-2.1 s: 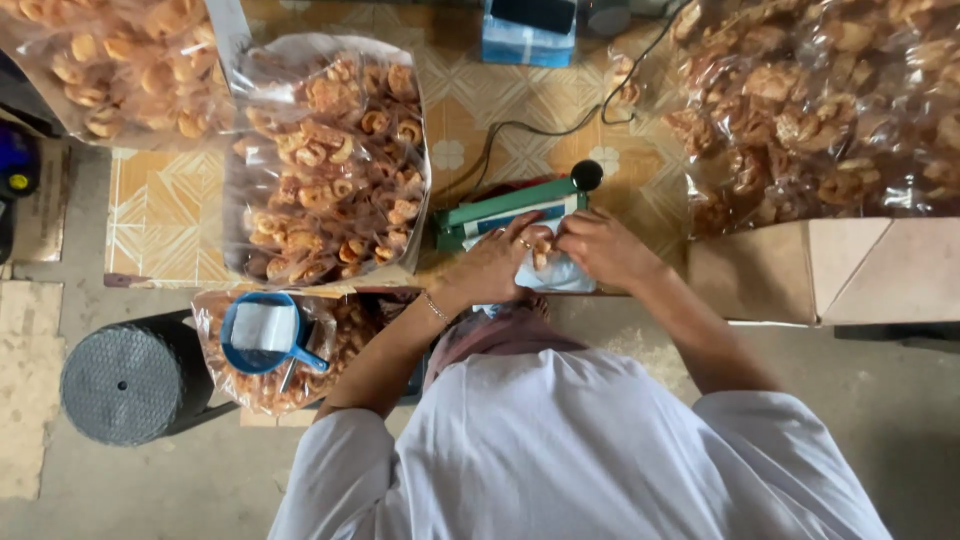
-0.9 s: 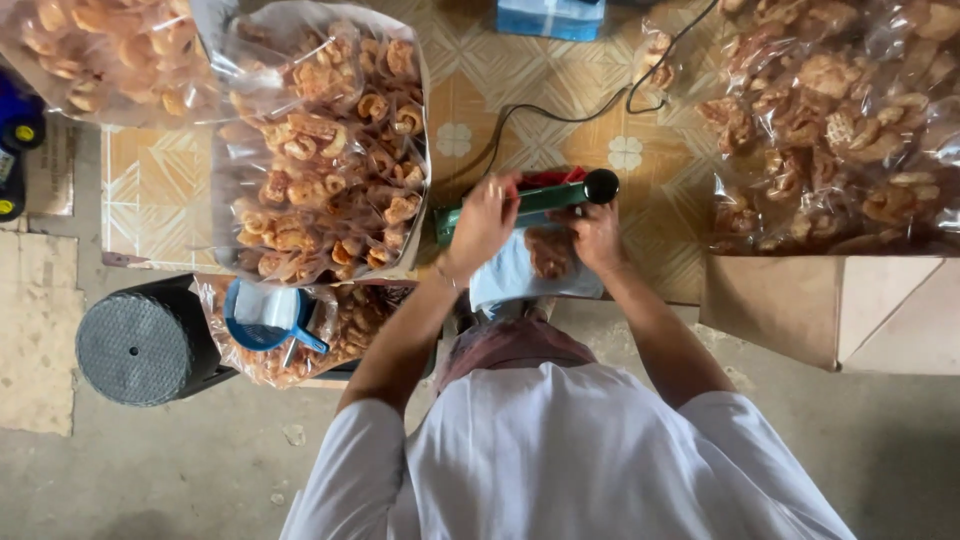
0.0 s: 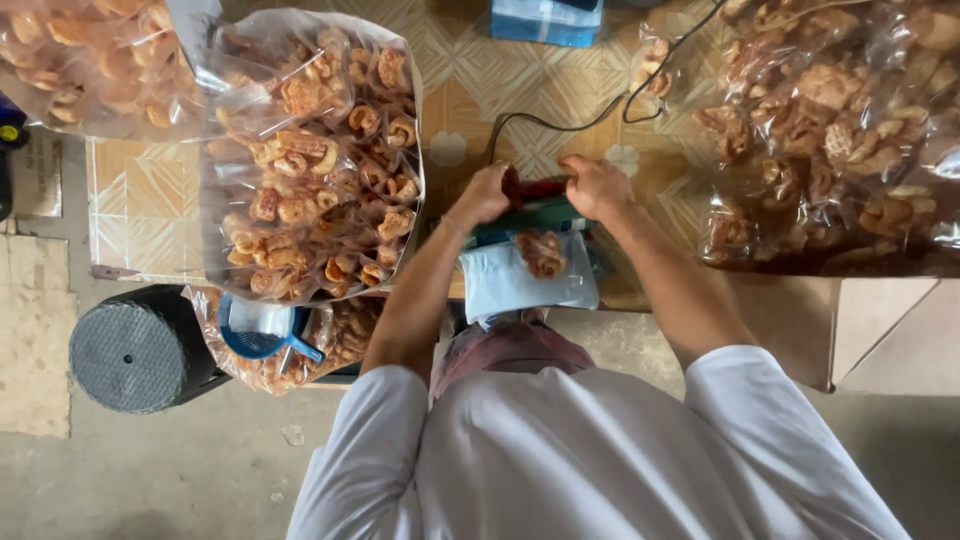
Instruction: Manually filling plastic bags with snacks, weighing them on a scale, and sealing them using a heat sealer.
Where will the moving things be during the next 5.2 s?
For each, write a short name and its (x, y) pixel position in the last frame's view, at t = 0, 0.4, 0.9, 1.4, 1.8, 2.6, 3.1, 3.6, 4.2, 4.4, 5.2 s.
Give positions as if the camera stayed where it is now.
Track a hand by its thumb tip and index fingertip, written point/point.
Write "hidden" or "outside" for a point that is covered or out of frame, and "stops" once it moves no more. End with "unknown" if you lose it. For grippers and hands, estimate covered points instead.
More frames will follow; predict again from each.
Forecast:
green heat sealer arm with black knob: (533, 214) (510, 215) (513, 216) (508, 214) (508, 214) (508, 214) (508, 214) (508, 214) (508, 214) (508, 214) (528, 211)
small clear snack packet: (540, 252) (540, 251) (531, 256) (531, 256) (548, 292) hidden hidden hidden hidden hidden hidden
small clear snack packet: hidden hidden hidden hidden (213, 62) (605, 286) (542, 283) (524, 296) (537, 334) (536, 299) (525, 257)
left hand: (516, 205)/(514, 187) (547, 260)/(534, 228) (471, 209)/(451, 176) (257, 84)/(249, 90) (248, 56)/(226, 32) (556, 342)/(568, 225) (541, 317)/(556, 257) (520, 332)/(538, 249) (513, 337)/(524, 334) (509, 261)/(518, 255) (524, 190)/(524, 181)
right hand: (568, 180)/(562, 161) (569, 173)/(558, 164) (575, 171)/(564, 162) (568, 233)/(583, 217) (532, 305)/(538, 277) (563, 309)/(604, 237) (598, 277)/(582, 243) (539, 284)/(548, 285) (582, 317)/(577, 318) (560, 257)/(559, 258) (580, 212)/(572, 215)

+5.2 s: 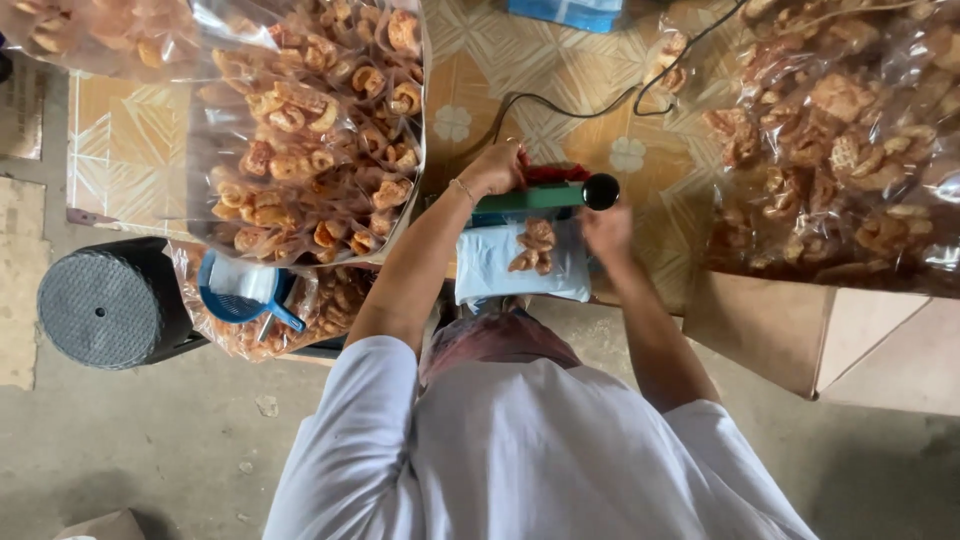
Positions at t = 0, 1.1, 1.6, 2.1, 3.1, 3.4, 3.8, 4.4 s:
green heat sealer arm with black knob: (533, 197) (509, 203) (493, 207) stops
small clear snack packet: (534, 245) (534, 245) (534, 245) (503, 260) hidden hidden hidden hidden
small clear snack packet: hidden hidden (200, 84) (462, 178) (573, 256) (551, 260) (541, 267) (525, 260)
left hand: (530, 175)/(531, 166) (270, 94)/(218, 71) (221, 74)/(212, 73) (447, 160)/(444, 158) (565, 274)/(558, 260) (576, 310)/(574, 183) (543, 330)/(573, 273) (522, 293)/(536, 243)
right hand: (586, 202)/(577, 204) (574, 169)/(562, 158) (576, 150)/(572, 134) (488, 270)/(513, 243) (700, 243)/(668, 181) (550, 242)/(566, 245) (566, 295)/(577, 283) (542, 261)/(551, 266)

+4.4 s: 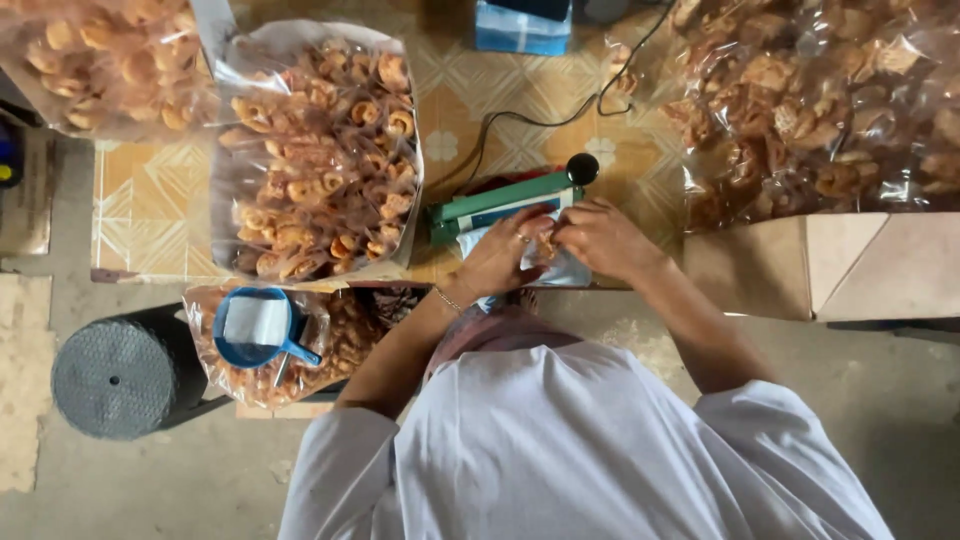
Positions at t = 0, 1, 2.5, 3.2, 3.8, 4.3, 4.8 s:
small clear snack packet: (543, 243) (538, 258) (534, 228) (534, 235) (564, 246) hidden hidden
left hand: (545, 274)/(552, 222) (506, 228)/(510, 222) (534, 230)/(521, 212) (533, 240)/(528, 217) (559, 290)/(555, 246) (408, 197)/(415, 182) (273, 186)/(262, 187)
right hand: (557, 243)/(567, 246) (554, 229)/(553, 231) (541, 159)/(541, 157) (543, 146)/(535, 136) (549, 274)/(562, 252) (870, 179)/(852, 139) (598, 218)/(599, 205)

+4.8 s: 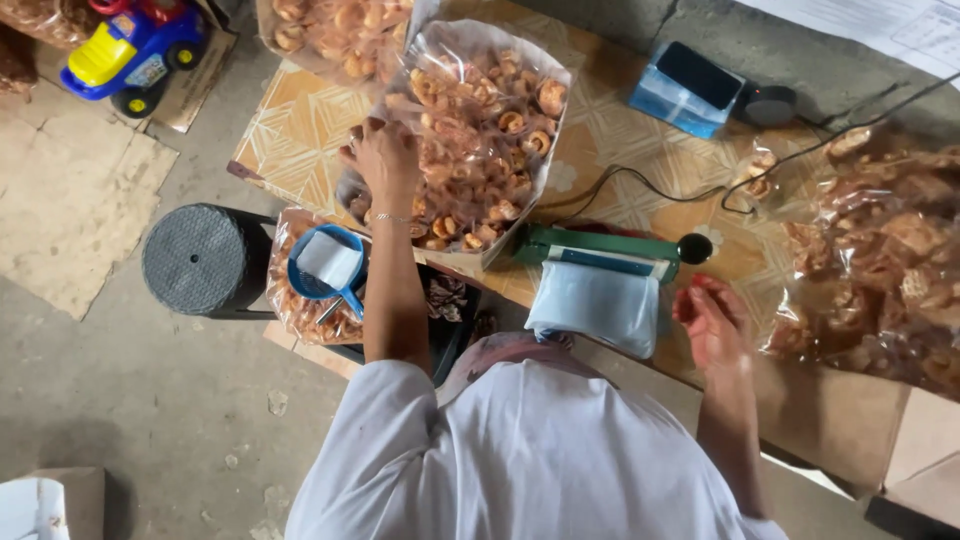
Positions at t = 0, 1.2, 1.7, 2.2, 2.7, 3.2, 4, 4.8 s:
small clear snack packet: hidden (622, 293) (647, 299) (650, 312) (662, 303) (659, 325) (627, 290) (635, 327)
left hand: (415, 141)/(407, 139) (627, 325)/(649, 276) (622, 348)/(658, 316) (623, 358)/(665, 305) (647, 322)/(668, 316) (608, 367)/(672, 300) (614, 337)/(653, 277) (604, 317)/(603, 320)
right hand: (694, 286)/(699, 274) (671, 291)/(697, 247) (694, 273)/(689, 276) (672, 311)/(668, 300) (686, 296)/(684, 277) (707, 322)/(683, 323) (638, 306)/(647, 301) (665, 332)/(661, 331)

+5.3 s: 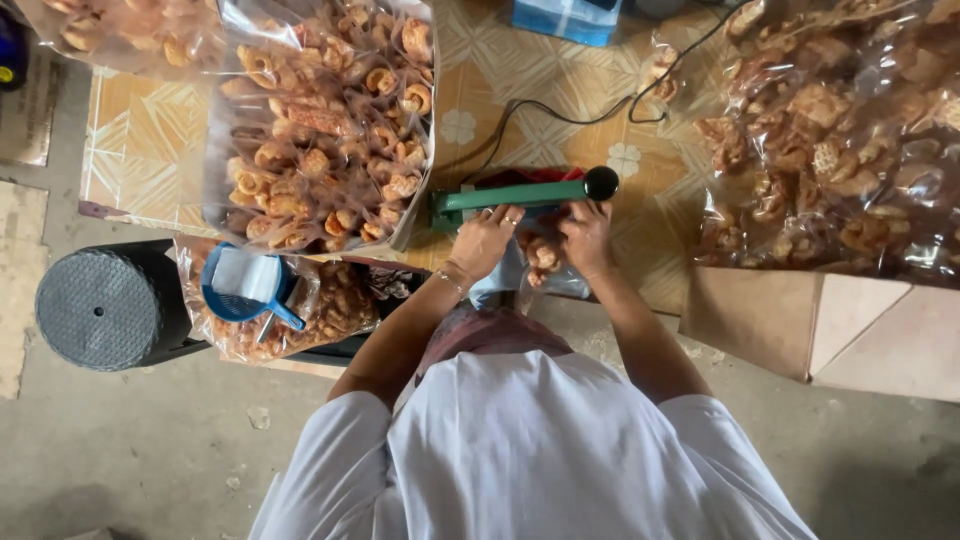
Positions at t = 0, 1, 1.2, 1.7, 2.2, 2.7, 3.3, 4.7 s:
small clear snack packet: (542, 251) (542, 236) (542, 236) (542, 236) (542, 236) (523, 233) hidden hidden
small clear snack packet: hidden hidden hidden hidden (254, 112) (368, 174) (574, 260) (543, 230)
left hand: (515, 221)/(516, 217) (523, 191)/(527, 166) (524, 185)/(528, 169) (242, 97)/(221, 91) (242, 100)/(239, 100) (349, 158)/(350, 149) (578, 263)/(589, 260) (528, 236)/(517, 233)
right hand: (556, 225)/(558, 230) (565, 166)/(567, 161) (569, 162)/(567, 149) (572, 162)/(571, 152) (581, 158)/(578, 142) (520, 255)/(522, 239) (578, 283)/(594, 260) (574, 239)/(573, 242)

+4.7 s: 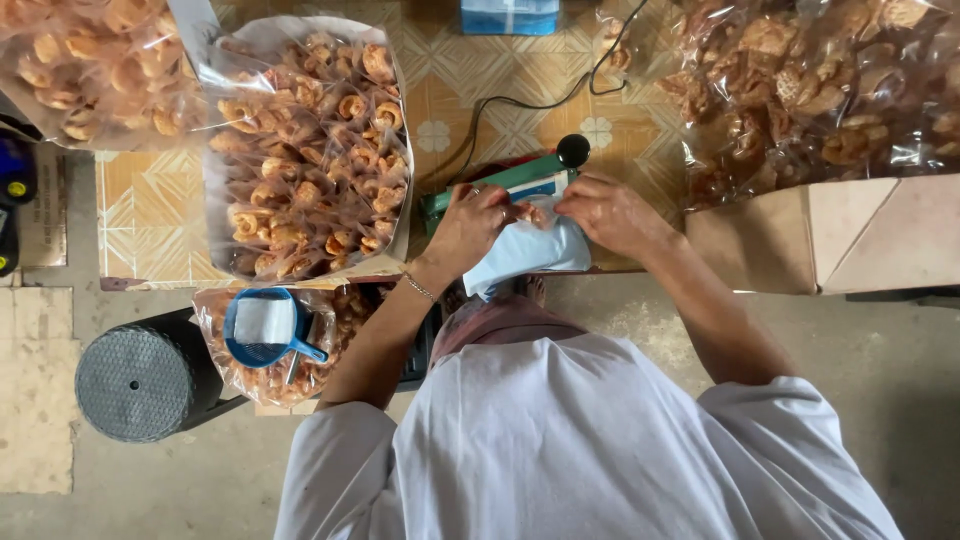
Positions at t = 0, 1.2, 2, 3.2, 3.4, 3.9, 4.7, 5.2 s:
green heat sealer arm with black knob: (502, 179) (518, 195) (512, 187) (485, 201) stops
small clear snack packet: (531, 212) (527, 232) (524, 227) (524, 227) (505, 236) hidden hidden hidden
small clear snack packet: hidden hidden hidden (379, 132) (451, 154) (519, 193) (558, 188) (554, 188)
left hand: (518, 219)/(508, 219) (508, 163)/(513, 167) (516, 173)/(516, 160) (378, 103)/(378, 108) (461, 139)/(449, 139) (521, 174)/(533, 170) (551, 249)/(552, 157) (545, 242)/(540, 156)
right hand: (563, 213)/(563, 217) (557, 193)/(545, 189) (550, 154)/(544, 140) (540, 207)/(549, 210) (496, 246)/(515, 234) (674, 182)/(663, 108) (586, 155)/(589, 164) (577, 185)/(581, 174)

